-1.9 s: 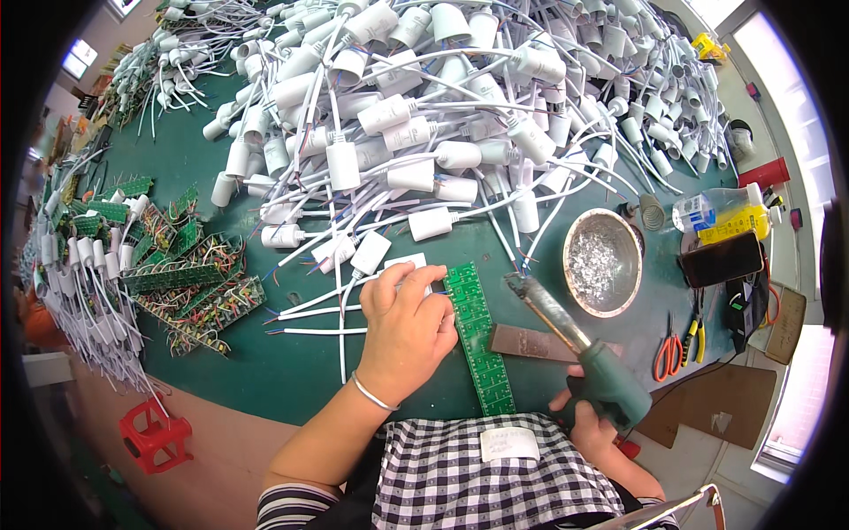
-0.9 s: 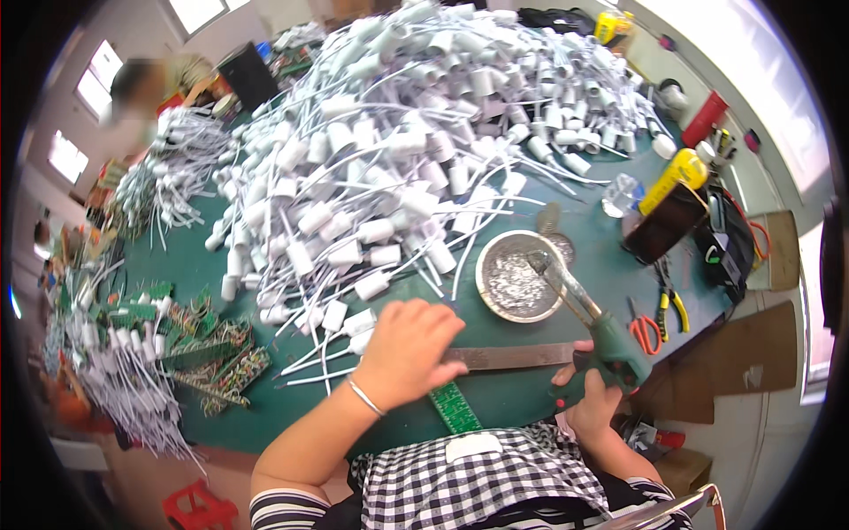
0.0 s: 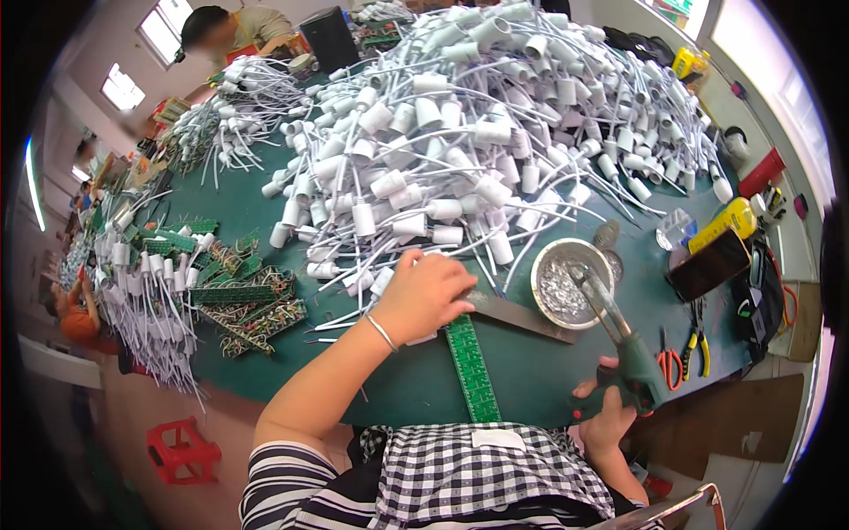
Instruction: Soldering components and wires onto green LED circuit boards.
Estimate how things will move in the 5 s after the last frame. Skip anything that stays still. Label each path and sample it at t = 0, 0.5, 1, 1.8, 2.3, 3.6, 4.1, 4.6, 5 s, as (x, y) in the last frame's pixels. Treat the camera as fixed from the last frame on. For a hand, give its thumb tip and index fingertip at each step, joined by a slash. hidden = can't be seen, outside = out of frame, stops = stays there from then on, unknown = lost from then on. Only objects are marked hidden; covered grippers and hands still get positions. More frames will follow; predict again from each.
green soldering gun: (638, 367) (635, 362) (625, 363) (587, 400) (562, 408) (556, 395) (590, 372) (537, 295) (516, 310)
flat metal file: (517, 315) (494, 308) stops
white lamp socket with cable: hidden (361, 175) (434, 354) (432, 331) (436, 342) (437, 345) hidden hidden hidden
left hand: (458, 303)/(466, 277) (374, 193)/(367, 160) (448, 363)/(445, 356) (438, 351)/(438, 347) (440, 346)/(437, 341) (441, 346)/(438, 343) (438, 345)/(435, 341) (453, 340)/(450, 333) (456, 345)/(452, 332)
right hand: (612, 384)/(613, 359) (614, 382)/(612, 359) (597, 388)/(593, 363) (562, 422)/(556, 393) (546, 426)/(537, 406) (539, 423)/(536, 410) (563, 406)/(564, 378) (524, 339)/(523, 294) (493, 350)/(491, 313)

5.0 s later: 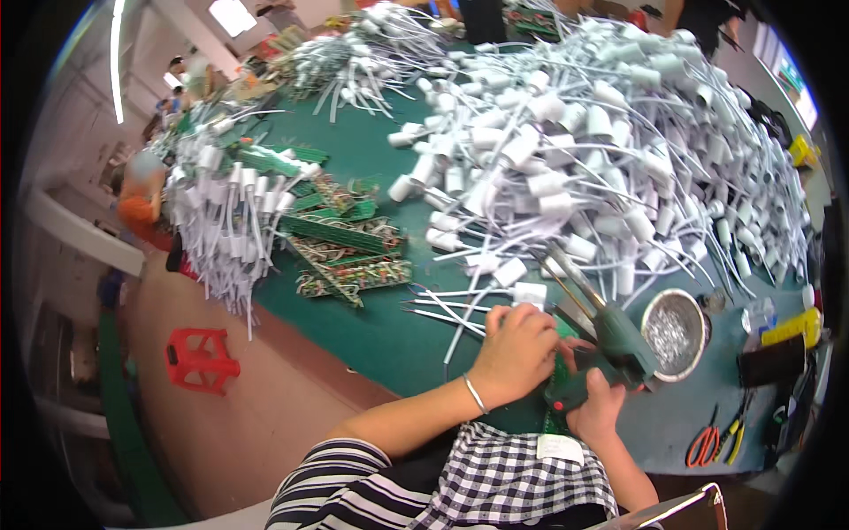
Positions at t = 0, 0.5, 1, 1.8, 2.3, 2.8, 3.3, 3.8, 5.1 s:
green soldering gun: (621, 339) (643, 408) (611, 449) (639, 452) (644, 449) (661, 439) (674, 431) (662, 435) (603, 463)
white lamp socket with cable: hidden (538, 353) (540, 353) (540, 353) (540, 354) (553, 328) stops
white lamp socket with cable: (509, 272) (509, 272) (509, 272) (509, 272) (509, 272) (509, 272) (505, 264) (535, 370) (522, 367)
left hand: (548, 355)/(551, 341) (533, 356)/(538, 350) (531, 356)/(536, 353) (530, 356)/(534, 352) (531, 354)/(533, 349) (510, 360)/(523, 350) (502, 273)/(498, 253) (526, 377)/(542, 350) (527, 370)/(527, 367)
right hand: (591, 372)/(593, 334) (607, 421)/(604, 396) (591, 458)/(593, 444) (599, 461)/(609, 439) (606, 463)/(618, 433) (630, 452)/(634, 427) (646, 447)/(644, 424) (637, 450)/(639, 426) (581, 468)/(583, 458)

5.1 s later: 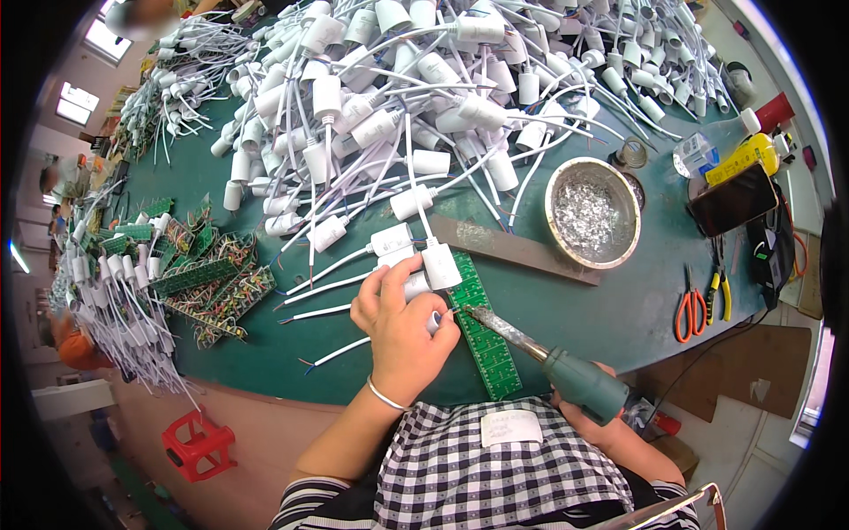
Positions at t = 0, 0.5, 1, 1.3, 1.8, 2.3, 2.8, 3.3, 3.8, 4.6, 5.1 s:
green soldering gun: (581, 382) (577, 382) (586, 383) (581, 379) (576, 378) (594, 375) (611, 364) (620, 345) (632, 341) (633, 320) (633, 333)
white lamp socket with cable: (432, 321) (432, 320) (432, 320) (432, 320) (432, 321) (432, 321) (432, 320) (423, 304) stops
white lamp socket with cable: (326, 233) (326, 233) (326, 233) (326, 233) (326, 233) (326, 233) (326, 233) (326, 233) (329, 230) (234, 200) (349, 339)
right hand: (559, 397)/(555, 385) (557, 393)/(552, 386) (560, 398)/(553, 386) (551, 401)/(548, 384) (556, 393)/(551, 380) (559, 397)/(554, 381) (576, 391)/(574, 355) (592, 375)/(584, 344) (606, 371)/(594, 343) (610, 352)/(601, 325) (609, 358)/(598, 331)

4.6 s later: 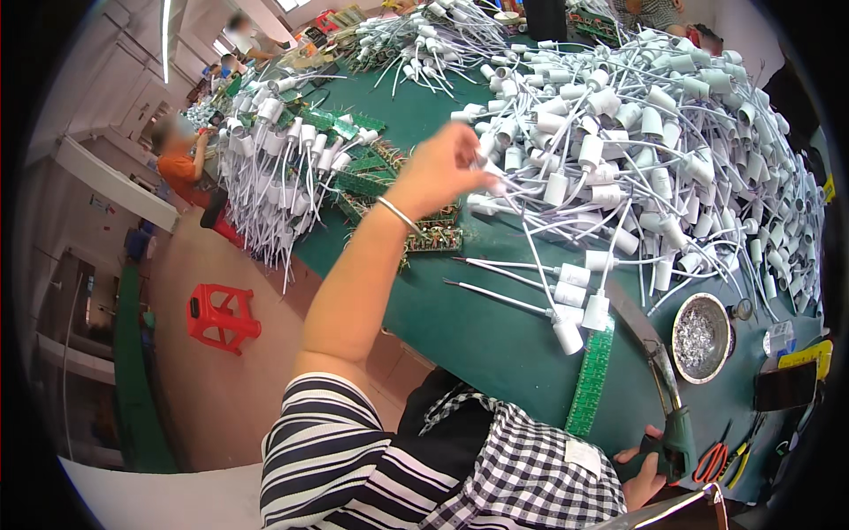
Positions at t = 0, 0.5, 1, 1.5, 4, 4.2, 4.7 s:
green soldering gun: (679, 437) (675, 446) (649, 469) (641, 472) (620, 473) (618, 473) (613, 472)
white lamp socket with cable: (486, 170) (546, 317) (549, 374) (555, 373) hidden (553, 364) (556, 360)
left hand: (491, 182)/(474, 152) (543, 333)/(550, 317) (558, 377)/(561, 369) (559, 374)/(563, 365) unknown
right hand: (652, 451)/(654, 431) (650, 454)/(650, 434) (613, 479)/(633, 449) (610, 480)/(618, 453) (597, 474)/(601, 460) (593, 477)/(600, 460) (585, 476)/(593, 461)

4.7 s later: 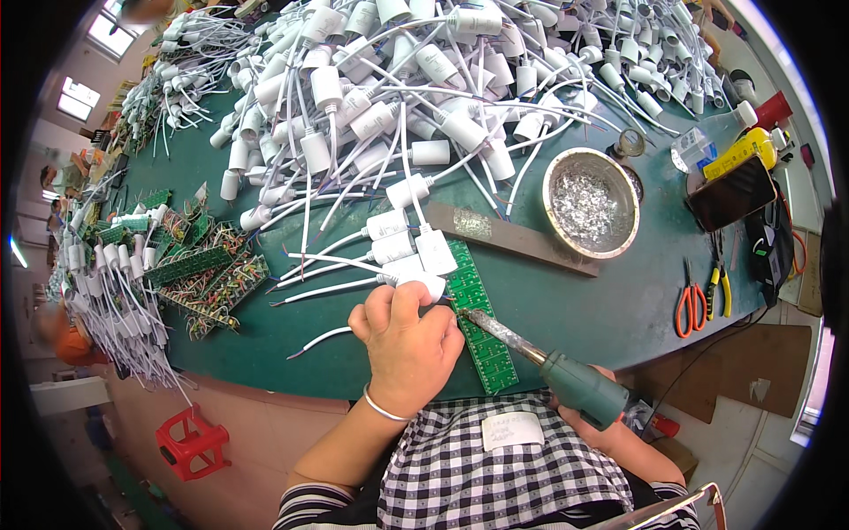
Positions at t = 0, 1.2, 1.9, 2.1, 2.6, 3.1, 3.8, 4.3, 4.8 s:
green soldering gun: (581, 387) (629, 357) (622, 371) (613, 377) (613, 383) (613, 379) (596, 392) (589, 395) (607, 405)
white lamp socket with cable: (432, 322) (425, 330) (425, 330) (425, 330) (429, 322) (463, 302) (473, 298) stops
white lamp socket with cable: (316, 152) (316, 152) (320, 334) (430, 360) (434, 350) (440, 351) (446, 345) (446, 347) hidden
left hand: (446, 326)/(446, 323) (293, 170)/(293, 160) (358, 343)/(360, 323) (442, 374)/(443, 360) (450, 351)/(454, 344) (446, 345)/(443, 336) (453, 338)/(448, 333) (451, 340)/(449, 335) unknown
right hand: (554, 406)/(551, 390) (595, 383)/(587, 350) (590, 395)/(584, 359) (579, 402)/(573, 374) (579, 408)/(571, 393) (580, 405)/(572, 393) (565, 415)/(565, 391) (563, 409)/(562, 399) (571, 413)/(570, 394)

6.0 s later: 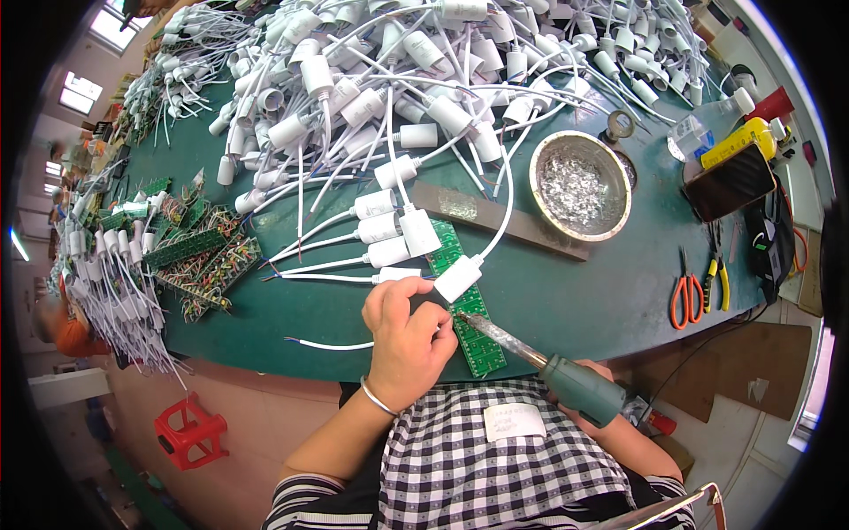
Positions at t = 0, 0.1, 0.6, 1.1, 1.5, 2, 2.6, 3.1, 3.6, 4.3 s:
green soldering gun: (580, 388) (579, 388) (592, 392) (603, 380) (613, 377) (622, 368) (707, 356) (692, 353) (692, 348) (684, 347)
white lamp socket with cable: (434, 331) (433, 331) (434, 328) (436, 331) (423, 326) (425, 313) (448, 309) (439, 306) (445, 297) (437, 293)
left hand: (441, 326)/(441, 322) (441, 326)/(440, 321) (440, 324)/(438, 320) (444, 326)/(441, 319) (431, 348)/(414, 317) (402, 327)/(383, 321) (490, 247)/(513, 238) (477, 240)/(466, 236) (468, 235)/(445, 235) (453, 233)/(439, 227)
right hand: (555, 400)/(557, 375) (553, 400)/(556, 376) (551, 406)/(554, 381) (568, 394)/(561, 382) (576, 392)/(569, 380) (587, 389)/(577, 353) (680, 371)/(675, 329) (661, 376)/(659, 327) (663, 372)/(658, 326) (657, 372)/(651, 325)

